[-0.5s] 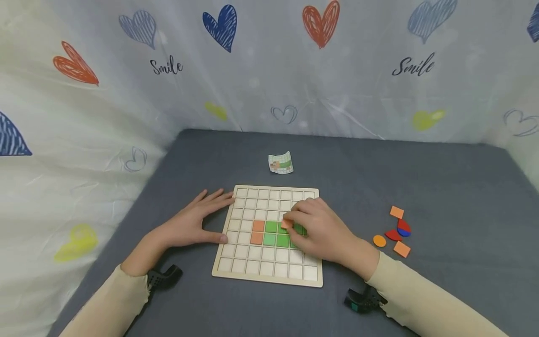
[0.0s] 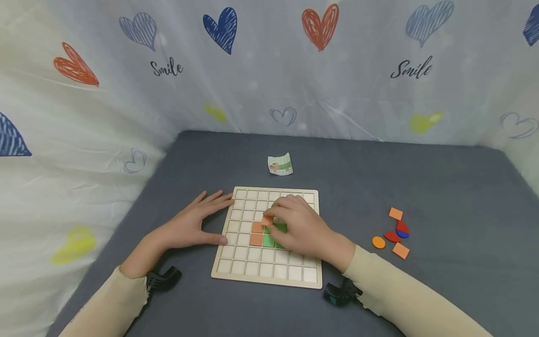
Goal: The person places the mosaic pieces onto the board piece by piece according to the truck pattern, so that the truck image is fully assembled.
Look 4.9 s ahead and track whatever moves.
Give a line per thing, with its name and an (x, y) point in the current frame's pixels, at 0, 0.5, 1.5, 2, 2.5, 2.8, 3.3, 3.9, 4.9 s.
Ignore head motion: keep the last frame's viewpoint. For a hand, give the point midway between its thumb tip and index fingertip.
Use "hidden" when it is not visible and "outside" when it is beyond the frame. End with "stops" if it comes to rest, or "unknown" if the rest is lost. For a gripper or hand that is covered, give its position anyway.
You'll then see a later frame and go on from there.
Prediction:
right hand: (263, 223) (259, 219) (256, 218) (256, 217) (263, 220) (277, 225) (306, 229) (352, 224) (397, 227)

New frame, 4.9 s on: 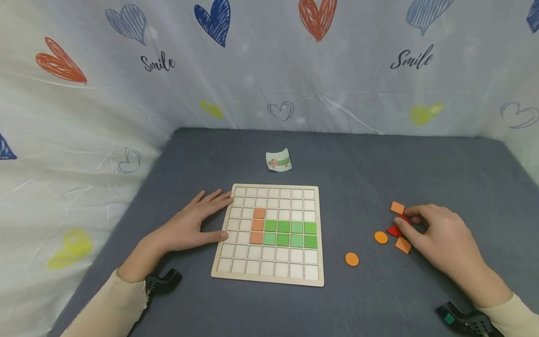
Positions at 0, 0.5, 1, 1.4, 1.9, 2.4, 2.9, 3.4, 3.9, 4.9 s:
red quarter-circle tile: (403, 219) (400, 219) (398, 218) (393, 219) (375, 219) (320, 229) (277, 235) (251, 232) (240, 223) (245, 214)
right hand: (398, 222) (396, 222) (394, 222) (390, 223) (372, 222) (317, 231) (272, 238) (247, 236) (237, 226) (242, 215)

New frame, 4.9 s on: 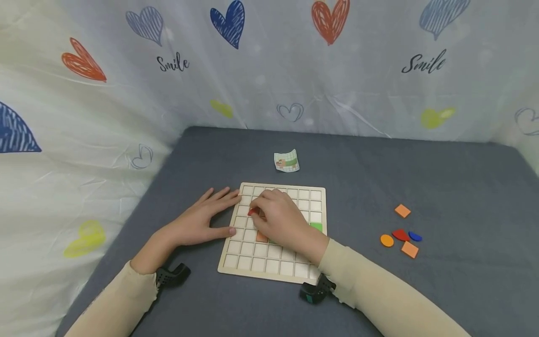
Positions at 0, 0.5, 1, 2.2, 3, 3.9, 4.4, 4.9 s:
right hand: (250, 213) (250, 213) (261, 213) (312, 240) (371, 230) (393, 233) (397, 223) (387, 232)

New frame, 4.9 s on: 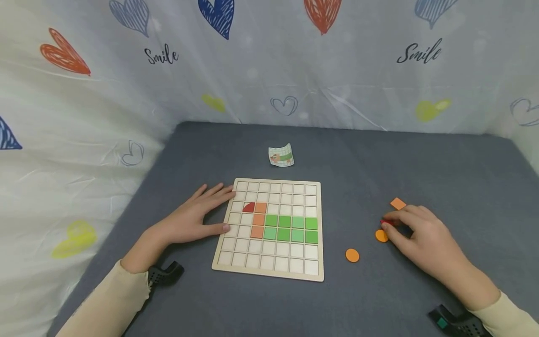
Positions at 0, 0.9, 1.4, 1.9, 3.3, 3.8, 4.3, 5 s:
red quarter-circle tile: (389, 223) (388, 219) (377, 218) (338, 220) (246, 222) (235, 219) stops
right hand: (381, 227) (383, 223) (374, 221) (336, 221) (244, 222) (232, 220) stops

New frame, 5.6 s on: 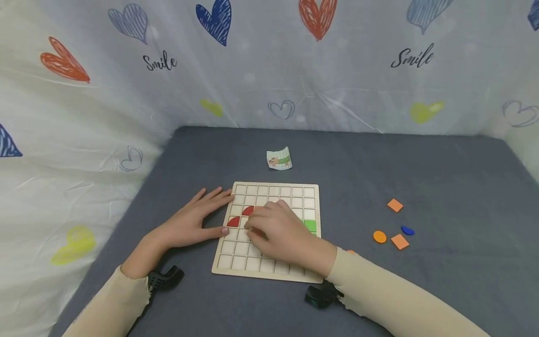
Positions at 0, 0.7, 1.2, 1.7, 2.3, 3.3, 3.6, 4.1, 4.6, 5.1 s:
blue semicircle tile: (408, 230) (408, 230) (408, 230) (408, 230) (408, 230) (404, 233) (403, 231) (397, 228) (386, 223) (363, 224)
right hand: (245, 233) (285, 235) (318, 224) (354, 217) (401, 220) (398, 234) (398, 232) (393, 229) (381, 226) (358, 227)

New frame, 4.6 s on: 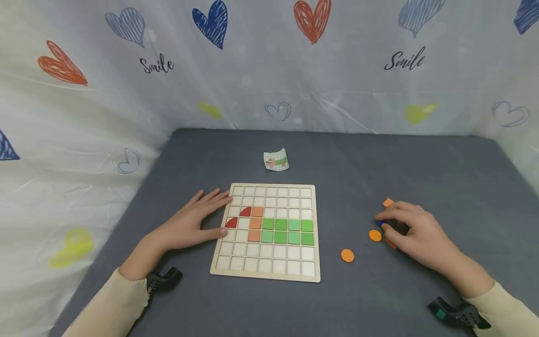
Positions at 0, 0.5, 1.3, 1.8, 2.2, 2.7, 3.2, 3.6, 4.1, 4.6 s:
blue semicircle tile: (381, 222) (358, 223) (306, 229) (279, 236) (260, 239) (249, 232) (243, 225) stops
right hand: (377, 225) (354, 226) (303, 230) (275, 239) (255, 242) (244, 236) (238, 227) (237, 227) (239, 227) (246, 232)

